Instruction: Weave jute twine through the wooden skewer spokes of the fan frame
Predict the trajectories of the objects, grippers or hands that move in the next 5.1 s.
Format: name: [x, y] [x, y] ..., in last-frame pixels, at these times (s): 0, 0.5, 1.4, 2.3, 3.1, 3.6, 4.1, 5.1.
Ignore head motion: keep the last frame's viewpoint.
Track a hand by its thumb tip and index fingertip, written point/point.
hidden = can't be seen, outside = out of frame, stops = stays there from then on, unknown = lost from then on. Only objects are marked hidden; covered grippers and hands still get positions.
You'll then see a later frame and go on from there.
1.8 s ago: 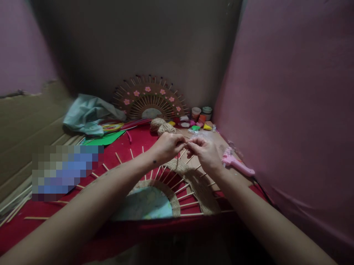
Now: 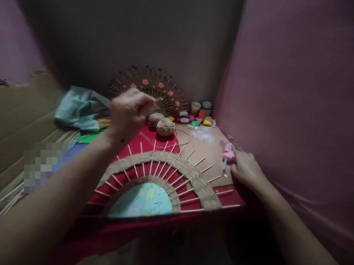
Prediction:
pink hot glue gun: [229, 155] [226, 146] [200, 152] stops
jute twine strand: [185, 144] [174, 145] stops
left hand: [154, 106]/[157, 108] [171, 150]/[171, 152] stops
right hand: [236, 163]/[233, 154] [223, 157]/[218, 159] [198, 160]/[191, 152] stops

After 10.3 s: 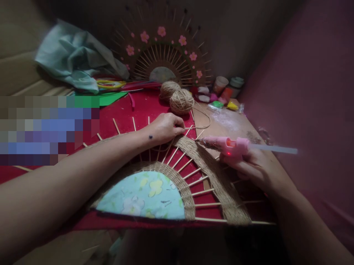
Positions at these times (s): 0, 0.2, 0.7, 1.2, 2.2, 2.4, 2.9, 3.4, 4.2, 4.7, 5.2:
pink hot glue gun: [234, 146] [233, 147] [233, 148] [235, 149] [233, 148] [235, 148] [235, 148] [240, 145] [252, 152] [258, 155] [258, 155]
jute twine strand: [189, 128] [188, 128] [189, 128] [189, 128] [188, 129] [189, 130] [189, 130] [187, 128] [188, 125] [191, 122] [198, 125]
left hand: [183, 131]/[184, 132] [183, 131]/[184, 132] [183, 131]/[184, 132] [184, 131]/[185, 132] [184, 132]/[183, 134] [184, 133]/[183, 134] [185, 133]/[183, 133] [183, 132]/[182, 134] [183, 130]/[184, 134] [183, 83]/[185, 88] [193, 132]/[192, 135]
right hand: [225, 155]/[210, 140] [224, 154]/[209, 140] [223, 156]/[208, 140] [224, 159]/[208, 140] [229, 161]/[206, 142] [228, 162]/[207, 142] [230, 162]/[209, 143] [232, 156]/[215, 134] unknown

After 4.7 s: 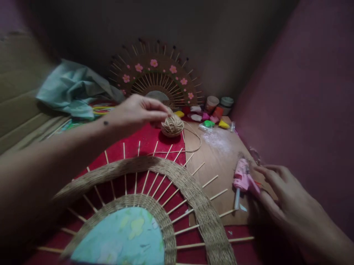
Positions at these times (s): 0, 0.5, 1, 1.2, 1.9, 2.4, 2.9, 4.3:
jute twine strand: [177, 152] [186, 152] [186, 151] [186, 151] [186, 151] [185, 151] [185, 151] [168, 151]
left hand: [168, 117]/[171, 119] [182, 159]/[181, 162] [180, 161]/[180, 165] [179, 161]/[179, 165] [178, 163]/[178, 166] [178, 163]/[180, 164] [180, 164]/[180, 167] [155, 147]/[159, 139]
right hand: [257, 185]/[249, 169] [200, 166]/[191, 163] [196, 170]/[188, 170] [197, 171]/[186, 171] [195, 175]/[186, 175] [195, 171]/[187, 169] [191, 173]/[185, 176] unknown

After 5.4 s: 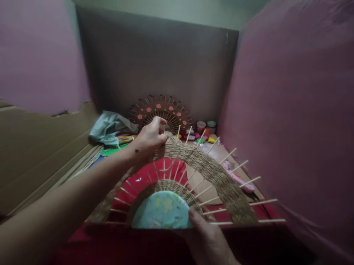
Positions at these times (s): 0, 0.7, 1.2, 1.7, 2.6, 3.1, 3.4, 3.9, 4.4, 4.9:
woven skewer fan frame with blue floral center: [165, 184] [174, 158] [174, 162] [174, 165] [175, 164] [176, 164] [177, 165] [178, 165] [179, 165] [179, 170]
jute twine strand: [170, 135] [165, 123] [169, 111] [179, 106] [175, 113] [167, 118] [165, 117] [158, 132] [151, 128] [166, 127]
left hand: [165, 135]/[166, 126] [160, 132]/[160, 137] [167, 102]/[167, 103] [181, 95]/[182, 96] [173, 106]/[172, 107] [160, 113]/[161, 113] [159, 115]/[159, 118] [153, 137]/[156, 136] [146, 127]/[150, 129] [161, 134]/[169, 132]
right hand: [192, 206]/[181, 191] [195, 163]/[190, 153] [195, 165]/[190, 153] [198, 166]/[190, 154] [199, 166]/[192, 153] [200, 165]/[192, 155] [200, 165]/[192, 155] [199, 166]/[195, 155] [200, 166]/[197, 154] [202, 168]/[195, 157]

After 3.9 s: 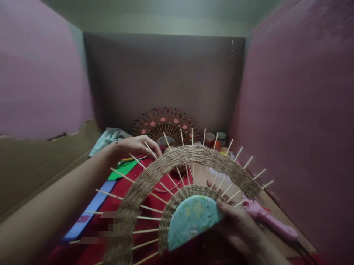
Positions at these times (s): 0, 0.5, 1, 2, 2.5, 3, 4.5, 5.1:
woven skewer fan frame with blue floral center: [187, 191] [188, 191] [188, 200] [191, 195] [193, 192] [193, 191] [195, 192] [196, 195]
jute twine strand: [163, 154] [154, 148] [171, 151] [161, 159] [156, 151] [151, 143] [158, 163] [163, 159]
left hand: [156, 160]/[160, 159] [148, 149]/[154, 149] [165, 162]/[175, 157] [161, 170]/[164, 173] unknown
right hand: [216, 201]/[208, 181] [218, 200]/[210, 179] [221, 205]/[209, 184] [222, 200]/[216, 192] [224, 197]/[217, 183] [223, 197]/[217, 181] [225, 197]/[221, 178] [224, 199]/[216, 182]

